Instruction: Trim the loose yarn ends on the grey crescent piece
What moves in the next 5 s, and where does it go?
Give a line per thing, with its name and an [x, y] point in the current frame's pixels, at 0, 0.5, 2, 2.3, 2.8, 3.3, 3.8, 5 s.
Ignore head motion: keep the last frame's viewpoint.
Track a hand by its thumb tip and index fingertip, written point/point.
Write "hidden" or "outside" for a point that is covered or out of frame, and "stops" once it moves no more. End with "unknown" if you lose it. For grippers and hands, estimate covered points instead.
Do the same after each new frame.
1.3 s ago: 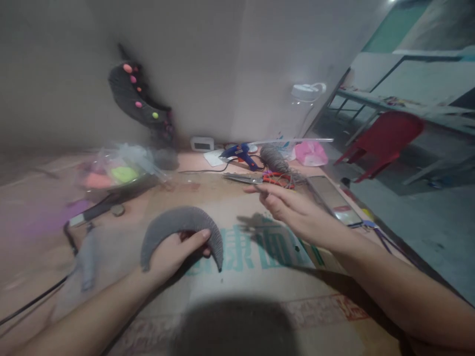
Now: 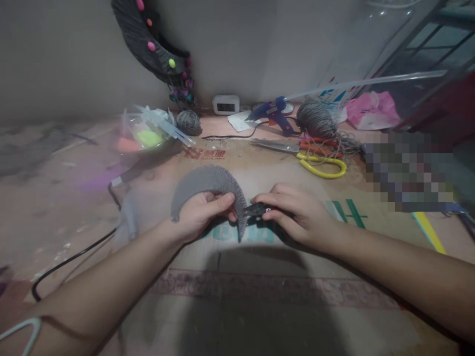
grey yarn-wrapped crescent: [213, 178] [214, 178] [214, 178] [211, 175] [211, 176] [214, 178] [222, 179] [240, 183]
small thread snips: [259, 210] [261, 209] [279, 197] [270, 209] [252, 219] [253, 219] [278, 199] [276, 195]
left hand: [241, 197]/[236, 213] [242, 195]/[238, 213] [240, 195]/[235, 217] [240, 191]/[234, 214] [239, 192]/[238, 206] [240, 193]/[236, 216] [245, 200]/[239, 225] [250, 212]/[243, 222]
right hand: [263, 215]/[252, 205] [267, 213]/[256, 198] [278, 201]/[262, 190] [273, 212]/[261, 200] [258, 227]/[247, 212] [259, 227]/[248, 213] [270, 208]/[265, 198] [257, 204]/[266, 209]

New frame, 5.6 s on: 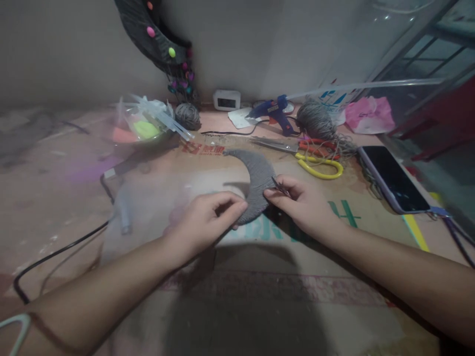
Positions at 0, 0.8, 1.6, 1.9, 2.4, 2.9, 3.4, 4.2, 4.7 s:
grey yarn-wrapped crescent: [259, 178] [271, 182] [254, 182] [264, 183] [261, 188] [259, 191] stops
small thread snips: [282, 188] [279, 196] [273, 198] [255, 199] [256, 199] [255, 200] [263, 197] [258, 201] [258, 200]
left hand: [246, 206]/[244, 219] [241, 198]/[238, 196] [236, 191]/[228, 200] [241, 201]/[235, 208] [242, 204]/[237, 210] [244, 207]/[239, 213] stops
right hand: [262, 193]/[269, 200] [258, 200]/[253, 199] [270, 203]/[266, 198] [263, 205]/[254, 190] [268, 204]/[256, 192] [267, 206]/[256, 195] [272, 201]/[259, 189] [271, 206]/[257, 195] [271, 206]/[257, 197]

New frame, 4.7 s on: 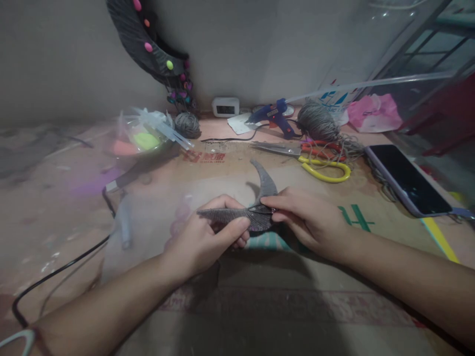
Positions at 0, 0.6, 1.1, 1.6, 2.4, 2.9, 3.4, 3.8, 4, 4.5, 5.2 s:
grey yarn-wrapped crescent: [262, 204] [267, 201] [271, 199] [272, 203] [273, 202] [264, 194] [268, 192] [266, 188] [263, 188] [273, 192] [273, 203]
small thread snips: [262, 210] [282, 205] [297, 196] [292, 213] [305, 194] [300, 195] [304, 199] [317, 191] [318, 191] [326, 186] [300, 216]
left hand: [248, 217]/[242, 221] [248, 212]/[242, 215] [245, 211]/[223, 166] [247, 217]/[244, 212] [211, 187]/[226, 174] [238, 200]/[238, 195] [239, 204]/[236, 197] [236, 200]/[233, 199] [232, 197]/[230, 198] [224, 194]/[231, 201] [231, 194]/[232, 194]
right hand: [275, 216]/[260, 205] [274, 213]/[271, 188] [273, 198]/[282, 212] [274, 210]/[279, 217] [279, 194]/[288, 209] [279, 195]/[278, 171] [278, 196]/[276, 203] [287, 184]/[280, 188] [285, 188]/[277, 190] [285, 185]/[282, 198] [277, 206]/[276, 212]

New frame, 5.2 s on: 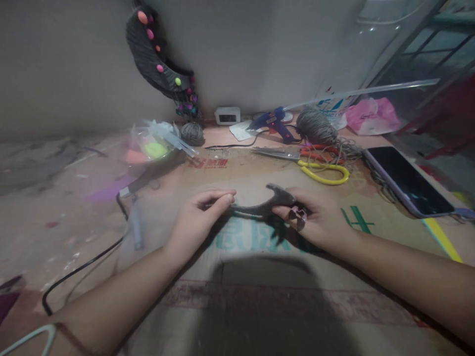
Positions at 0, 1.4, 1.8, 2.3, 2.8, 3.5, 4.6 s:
grey yarn-wrapped crescent: [272, 205] [251, 235] [248, 243] [253, 243] [253, 247] [253, 238] [250, 229]
small thread snips: [298, 217] [282, 222] [271, 230] [266, 205] [262, 209] [271, 194] [271, 201]
left hand: [233, 197]/[234, 197] [243, 208]/[237, 231] [247, 212]/[241, 228] [246, 216]/[240, 234] [248, 218]/[241, 237] [241, 208]/[237, 230] [246, 215]/[243, 216]
right hand: [275, 207]/[275, 213] [273, 220]/[260, 206] [264, 228]/[263, 229] [272, 207]/[257, 196] [268, 214]/[255, 200] [274, 200]/[264, 191] [272, 208]/[262, 197]

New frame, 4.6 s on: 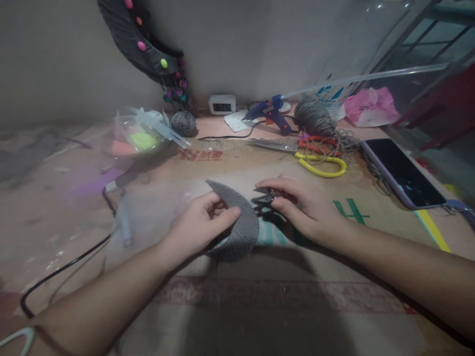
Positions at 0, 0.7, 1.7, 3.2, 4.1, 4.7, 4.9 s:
grey yarn-wrapped crescent: [246, 223] [246, 225] [247, 226] [241, 204] [234, 192] [228, 186] [227, 185]
small thread snips: [268, 195] [261, 204] [259, 204] [265, 204] [269, 208] [285, 208] [271, 204]
left hand: [242, 209]/[239, 210] [240, 209]/[234, 210] [242, 210]/[233, 213] [233, 190]/[231, 214] [240, 202]/[218, 217] [234, 196]/[225, 202] [234, 196]/[228, 210]
right hand: [269, 201]/[258, 190] [268, 206]/[257, 198] [265, 208]/[254, 199] [252, 217]/[255, 213] [255, 215]/[257, 219] [269, 207]/[274, 215] [264, 215]/[257, 200]

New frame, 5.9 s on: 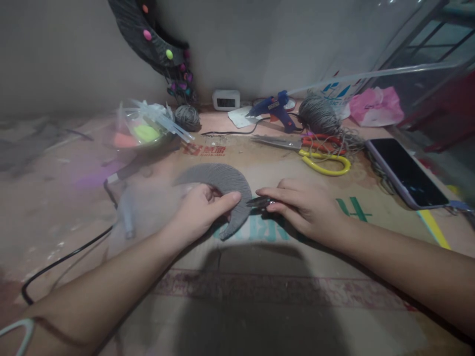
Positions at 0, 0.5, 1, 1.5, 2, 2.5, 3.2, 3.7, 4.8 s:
grey yarn-wrapped crescent: [233, 182] [236, 185] [237, 186] [251, 196] [254, 204] [268, 214] [250, 182] [248, 188] [244, 196]
small thread snips: [260, 203] [264, 197] [271, 192] [280, 187] [276, 197] [283, 188] [283, 189] [283, 189] [274, 187]
left hand: [242, 195]/[231, 212] [245, 198]/[234, 208] [244, 200]/[233, 207] [252, 214]/[236, 224] [249, 203]/[239, 222] [247, 202]/[242, 174] [254, 207]/[242, 225] [252, 210]/[249, 228] [253, 206]/[243, 202]
right hand: [269, 207]/[258, 194] [273, 201]/[261, 190] [275, 196]/[264, 187] [264, 197]/[262, 198] [261, 205]/[272, 212] [270, 201]/[276, 214] [256, 199]/[269, 207] [258, 196]/[270, 205] [249, 200]/[256, 202]

